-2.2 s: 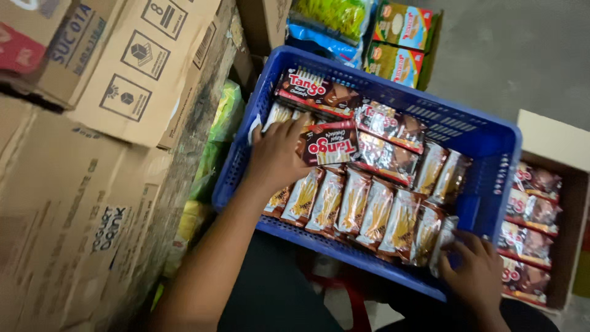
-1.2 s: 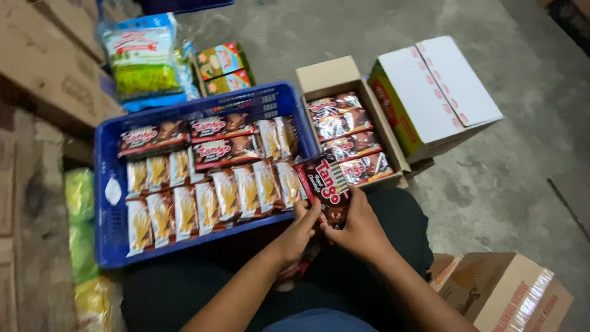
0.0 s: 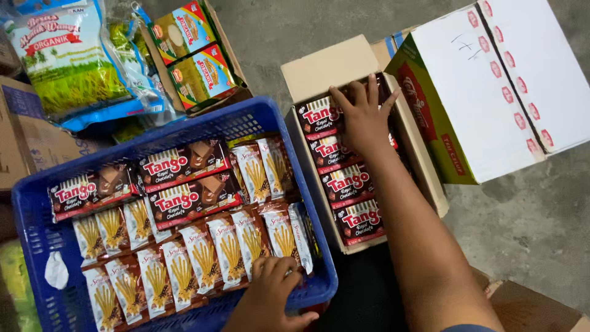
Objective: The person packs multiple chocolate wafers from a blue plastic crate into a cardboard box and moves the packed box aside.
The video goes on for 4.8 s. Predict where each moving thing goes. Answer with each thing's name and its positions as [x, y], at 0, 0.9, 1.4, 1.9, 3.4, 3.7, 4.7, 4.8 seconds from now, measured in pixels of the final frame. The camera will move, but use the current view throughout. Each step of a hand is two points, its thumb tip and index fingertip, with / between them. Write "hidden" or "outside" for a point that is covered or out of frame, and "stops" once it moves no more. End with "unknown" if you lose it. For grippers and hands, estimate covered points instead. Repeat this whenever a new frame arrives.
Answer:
Tango chocolate wafer pack: [195, 199] [195, 199] [195, 199] [195, 199] [170, 229] [150, 297] [399, 251] [405, 235]
left hand: [318, 320]/[301, 285] [315, 309]/[299, 284] [309, 301]/[293, 293] [276, 301]/[271, 305] [152, 244]/[154, 231] [127, 323]/[127, 305] [278, 312]/[280, 296] [278, 296]/[280, 285]
right hand: [351, 129]/[333, 93] [320, 141]/[357, 109] [332, 204]/[333, 187] [319, 222]/[324, 211] [321, 222]/[327, 226] [322, 226]/[327, 215] [409, 284]/[402, 245] [413, 267]/[405, 230]

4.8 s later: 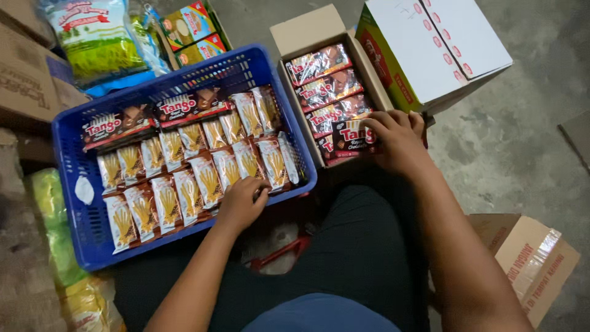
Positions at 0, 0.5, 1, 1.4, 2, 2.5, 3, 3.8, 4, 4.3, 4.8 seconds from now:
Tango chocolate wafer pack: [364, 136] [351, 138] [354, 142] [353, 142] [348, 136] stops
Tango chocolate wafer pack: [119, 125] [119, 125] [119, 125] [119, 125] [119, 125] [119, 125] [122, 123] [100, 140] [119, 176] [184, 187] [273, 198]
left hand: [269, 195]/[271, 190] [269, 193]/[270, 192] [270, 191]/[271, 193] [270, 191]/[270, 193] [233, 185]/[236, 184] [112, 159]/[113, 153] [120, 136]/[93, 138] [85, 157]/[83, 157] [104, 188]/[98, 190] [166, 205]/[159, 203] [258, 205]/[248, 199]
right hand: [373, 162]/[362, 128] [356, 161]/[341, 133] [336, 152]/[353, 124] [346, 153]/[357, 123] [295, 165]/[290, 143] [311, 162]/[305, 148] [338, 171]/[335, 153] [326, 167]/[319, 154] [318, 165]/[310, 152] [292, 163]/[287, 148] [301, 227]/[285, 197]

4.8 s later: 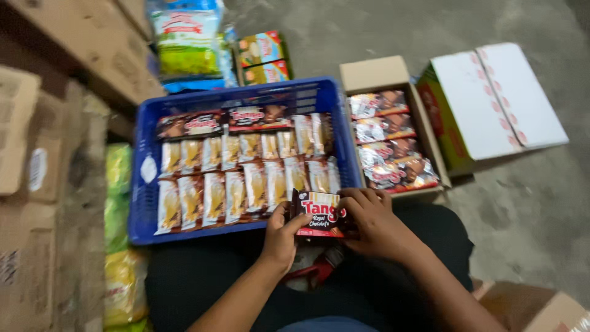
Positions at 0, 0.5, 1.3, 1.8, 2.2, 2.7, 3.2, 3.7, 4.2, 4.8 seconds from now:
Tango chocolate wafer pack: [327, 215] [428, 163] [396, 149] stops
Tango chocolate wafer pack: [190, 125] [190, 125] [190, 125] [190, 125] [190, 125] [190, 125] [190, 125] [195, 127] [198, 125] [193, 154]
left hand: [314, 218]/[303, 211] [337, 230]/[333, 216] [337, 222]/[336, 214] [337, 224]/[336, 215] [337, 226]/[333, 217] [339, 223]/[329, 213] [226, 184]/[230, 177] [193, 139]/[182, 117] [190, 139]/[188, 129] [176, 174]/[185, 159]
right hand: [348, 249]/[339, 216] [430, 195]/[439, 158] [392, 169]/[383, 138] [373, 158]/[382, 141] [372, 157]/[407, 143] [348, 177]/[358, 162] [352, 178]/[360, 171] [369, 183]/[377, 170] [376, 185]/[386, 175] [364, 180]/[375, 175]

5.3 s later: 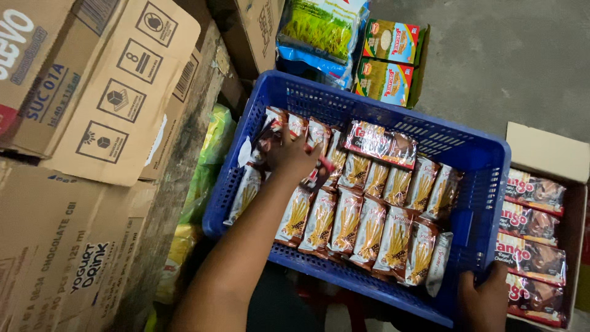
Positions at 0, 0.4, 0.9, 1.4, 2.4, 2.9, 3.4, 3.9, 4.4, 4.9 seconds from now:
Tango chocolate wafer pack: [295, 155] [297, 149] [332, 217] outside [537, 225] [545, 227] [541, 224] stops
left hand: [322, 149]/[303, 138] [327, 175]/[293, 142] [328, 252]/[320, 210] outside/[449, 324] outside/[446, 308] outside/[448, 300] outside/[433, 309] [443, 321]/[431, 313] [350, 227]/[352, 217] [355, 161]/[359, 134]
right hand: [471, 278]/[482, 279] [471, 276]/[483, 277] [469, 276]/[480, 271] outside [542, 249]/[557, 215] [513, 240]/[523, 215] [517, 261]/[526, 247] [474, 274]/[475, 263] [482, 278]/[483, 272] [479, 276]/[486, 267]

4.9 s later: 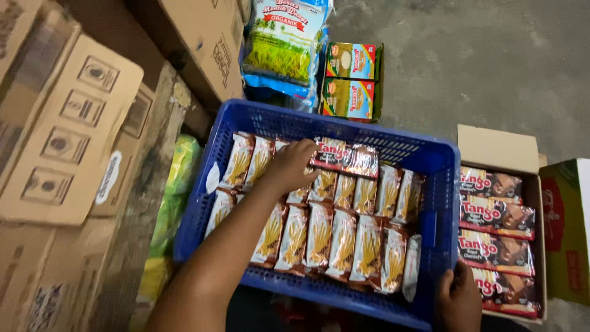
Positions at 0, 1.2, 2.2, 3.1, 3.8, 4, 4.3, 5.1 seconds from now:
Tango chocolate wafer pack: [343, 158] [359, 241] [518, 263] [487, 184] [494, 181] stops
left hand: [317, 178]/[319, 152] [347, 276]/[333, 231] [390, 330]/[396, 295] [395, 329]/[389, 306] [392, 331]/[390, 304] outside/[403, 312] [472, 246]/[468, 239] [481, 192]/[479, 189]
right hand: [449, 277]/[455, 267] [445, 276]/[446, 270] [530, 309]/[551, 277] [491, 207]/[492, 177] [464, 211]/[508, 209] [474, 222]/[492, 208] [482, 231]/[494, 217] [451, 243]/[470, 214]

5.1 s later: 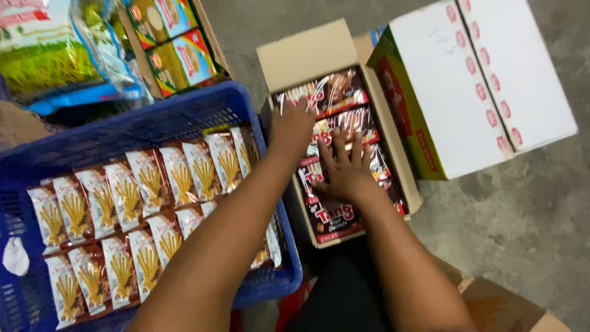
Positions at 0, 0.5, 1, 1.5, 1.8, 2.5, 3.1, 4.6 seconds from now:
open brown cardboard box: [338, 150] [338, 150] [338, 150] [338, 150] [338, 150] [338, 150] [338, 150] [345, 179]
left hand: [313, 121]/[311, 118] [333, 147]/[329, 116] [333, 151]/[334, 126] [333, 160]/[338, 134] [334, 159]/[339, 133] [334, 159]/[327, 124] [318, 125]/[302, 105] [331, 238]/[329, 214]
right hand: [310, 188]/[322, 145] [338, 137]/[353, 106] [340, 149]/[355, 122] [341, 151]/[353, 125] [346, 145]/[360, 114] [348, 140]/[358, 112] [348, 143]/[361, 112] [421, 229]/[420, 224]

